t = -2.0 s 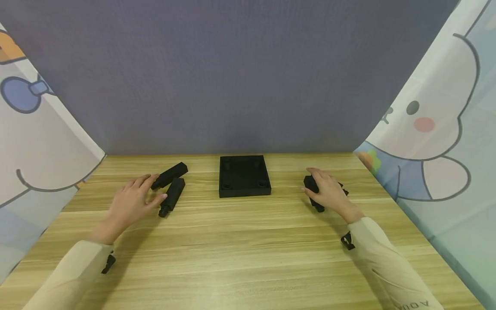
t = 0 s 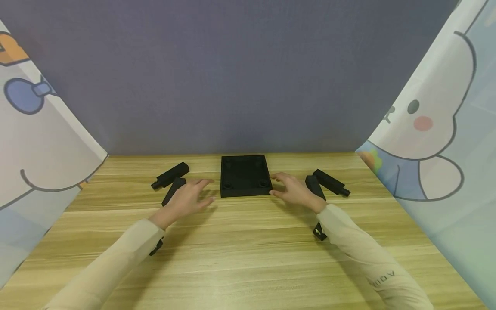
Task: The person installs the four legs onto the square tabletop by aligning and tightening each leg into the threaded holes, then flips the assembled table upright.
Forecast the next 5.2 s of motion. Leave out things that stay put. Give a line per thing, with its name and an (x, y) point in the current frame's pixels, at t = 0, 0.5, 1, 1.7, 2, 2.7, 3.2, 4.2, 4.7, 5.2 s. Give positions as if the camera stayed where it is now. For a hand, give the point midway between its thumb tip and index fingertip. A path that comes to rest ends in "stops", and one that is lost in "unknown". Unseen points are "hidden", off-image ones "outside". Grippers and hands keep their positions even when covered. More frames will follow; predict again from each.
black square tabletop: (246, 176) (246, 176) (246, 176) (245, 175) (245, 176) (245, 179) (245, 182) (246, 188) stops
left hand: (211, 192) (219, 188) (224, 187) (227, 189) (227, 189) (226, 192) (225, 196) (226, 205) stops
right hand: (270, 186) (266, 184) (264, 186) (264, 186) (264, 187) (264, 190) (265, 194) (268, 203) (268, 205) (268, 207)

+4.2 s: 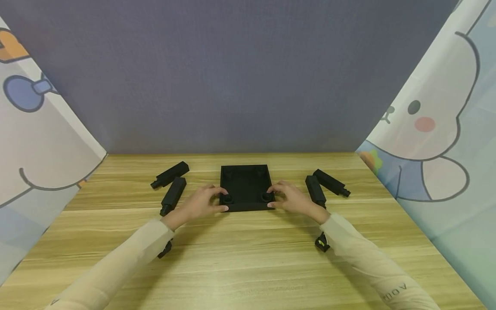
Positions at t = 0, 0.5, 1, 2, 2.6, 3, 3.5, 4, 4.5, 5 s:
right hand: (268, 202) (268, 205) (268, 207) (271, 204) (285, 190) (297, 183) (308, 178) stops

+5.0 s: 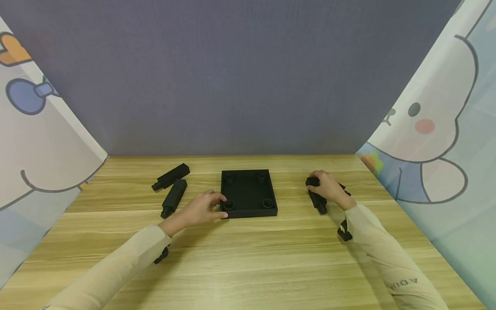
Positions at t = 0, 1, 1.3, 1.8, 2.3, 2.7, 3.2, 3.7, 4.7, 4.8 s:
black table leg: (316, 195) (316, 196) (317, 194) (316, 191) (315, 188) (315, 184) (313, 180) (310, 175) (294, 168) (293, 167)
right hand: (311, 183) (310, 183) (311, 182) (312, 177) (313, 173) (313, 170) (314, 167) (311, 162) (296, 158) (294, 157)

